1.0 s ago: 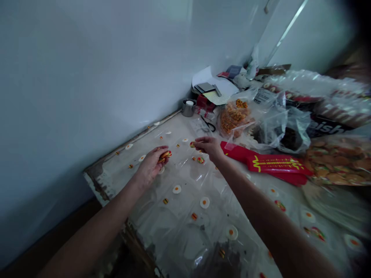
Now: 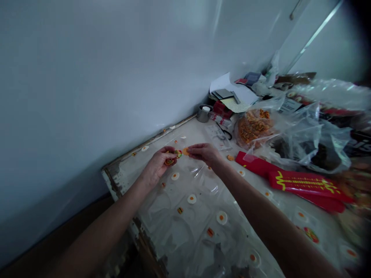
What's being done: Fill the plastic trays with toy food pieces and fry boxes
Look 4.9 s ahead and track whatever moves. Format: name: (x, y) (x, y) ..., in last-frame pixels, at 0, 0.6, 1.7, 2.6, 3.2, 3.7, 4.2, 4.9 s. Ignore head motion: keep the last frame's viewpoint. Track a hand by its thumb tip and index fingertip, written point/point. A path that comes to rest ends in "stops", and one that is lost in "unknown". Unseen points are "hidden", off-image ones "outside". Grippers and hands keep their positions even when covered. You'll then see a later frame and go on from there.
handful of toy pizzas: (172, 158) (166, 156) (118, 136) (109, 179) (138, 187) (141, 211) (119, 200) (127, 203)
round toy pizza: hidden hidden (139, 137) (140, 150) (140, 156) stops
round toy pizza: hidden hidden hidden hidden (147, 173) (157, 189) (152, 174) hidden
left hand: (179, 156)/(174, 149) (173, 149)/(169, 144) (134, 140)/(127, 133) (116, 170)/(129, 163) (148, 175)/(146, 175) (148, 196)/(150, 193) (118, 197)/(121, 185) (134, 190)/(133, 185)
right hand: (186, 149)/(187, 149) (174, 145)/(173, 145) unknown

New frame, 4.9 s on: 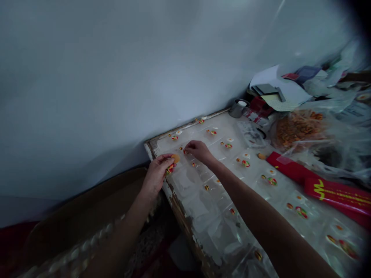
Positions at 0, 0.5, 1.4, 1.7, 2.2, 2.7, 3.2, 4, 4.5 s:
handful of toy pizzas: (170, 167) (185, 163) (205, 178) (196, 175) (220, 193) (236, 194) (266, 225) (287, 267) outside
round toy pizza: (175, 159) (205, 167) hidden hidden (202, 166) stops
round toy pizza: hidden hidden (215, 173) (216, 192) (217, 192) stops
round toy pizza: hidden hidden hidden hidden (231, 190) (243, 213) (244, 214) stops
round toy pizza: hidden hidden hidden hidden hidden (234, 201) outside hidden hidden
left hand: (177, 158)/(174, 155) (188, 156)/(192, 153) (213, 172)/(209, 166) (204, 175)/(201, 163) (233, 192)/(228, 183) (242, 199)/(246, 184) (279, 238)/(271, 217) outside/(297, 254) outside
right hand: (187, 148)/(186, 150) (204, 166)/(205, 162) (217, 171)/(216, 171) (218, 192)/(218, 191) (237, 192)/(235, 193) (257, 227)/(247, 222) outside/(304, 276) outside/(307, 275) outside

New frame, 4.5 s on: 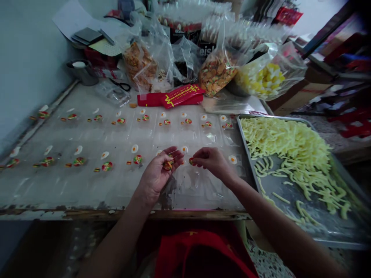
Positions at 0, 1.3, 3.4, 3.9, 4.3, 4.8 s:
handful of toy pizzas: (168, 164) (210, 157) hidden hidden hidden hidden
handful of small dark toy pieces: hidden hidden hidden hidden (181, 69) (214, 128)
left hand: (174, 159)/(175, 149) (207, 139)/(216, 142) unknown
right hand: (192, 161)/(193, 159) (219, 153)/(216, 149) unknown

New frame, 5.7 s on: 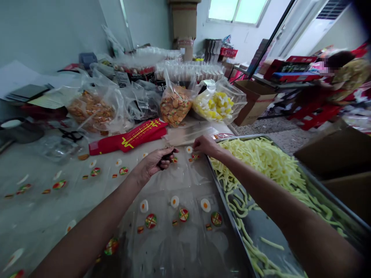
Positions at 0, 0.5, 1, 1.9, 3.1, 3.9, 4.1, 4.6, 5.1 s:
handful of small dark toy pieces: (165, 159) (169, 164) (149, 171) (99, 182) hidden (82, 185) (78, 188) (42, 191) (28, 197)
left hand: (173, 150)/(176, 152) (181, 158)/(181, 160) (159, 160)/(161, 163) (108, 168)/(113, 168) unknown
right hand: (196, 149)/(194, 148) (174, 154)/(175, 156) (173, 151)/(175, 152) (155, 153)/(151, 154) (128, 167)/(123, 171) (119, 159)/(122, 160) (88, 169)/(92, 171) (96, 166)/(98, 164) (54, 173)/(66, 172)

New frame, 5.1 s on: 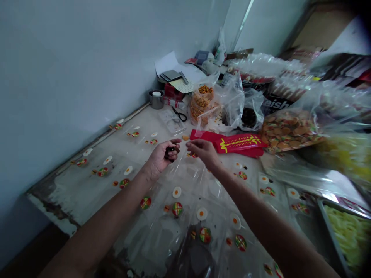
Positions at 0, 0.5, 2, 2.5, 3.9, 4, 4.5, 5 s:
handful of small dark toy pieces: (170, 152) (147, 145) (125, 140) (132, 144) (112, 144) (111, 144) (118, 146) (80, 155)
left hand: (175, 148)/(179, 141) (150, 137)/(152, 135) (115, 130)/(127, 128) (118, 134)/(135, 132) (101, 132)/(114, 130) (101, 132)/(115, 131) (113, 135)/(122, 135) (76, 144)/(86, 139)
right hand: (186, 144)/(187, 146) (178, 143)/(178, 143) (157, 136)/(158, 137) (141, 132)/(145, 133) (143, 130)/(140, 130) (140, 130)/(140, 129) (123, 142)/(123, 142) (125, 124)/(122, 124)

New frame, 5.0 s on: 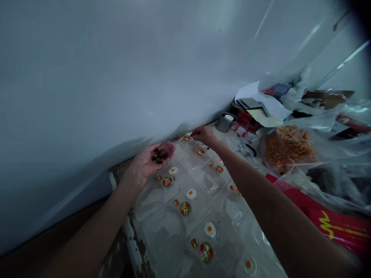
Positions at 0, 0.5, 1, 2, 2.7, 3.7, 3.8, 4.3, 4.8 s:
handful of small dark toy pieces: (159, 155) (159, 172) (137, 201) (142, 180) (150, 200) (173, 220) (178, 223) (204, 231) (190, 223)
left hand: (162, 145)/(168, 141) (148, 154)/(165, 156) (129, 178)/(148, 176) (134, 162)/(153, 162) (142, 174)/(164, 178) (173, 191)/(189, 194) (175, 193)/(192, 198) (202, 202)/(215, 206) (185, 195)/(199, 195)
right hand: (195, 136)/(192, 135) (165, 160)/(160, 160) (166, 161)/(165, 159) (159, 171)/(158, 169) (179, 180)/(173, 178) (201, 204)/(196, 199) (194, 216)/(188, 212) (228, 214)/(227, 215) (232, 248)/(226, 237)

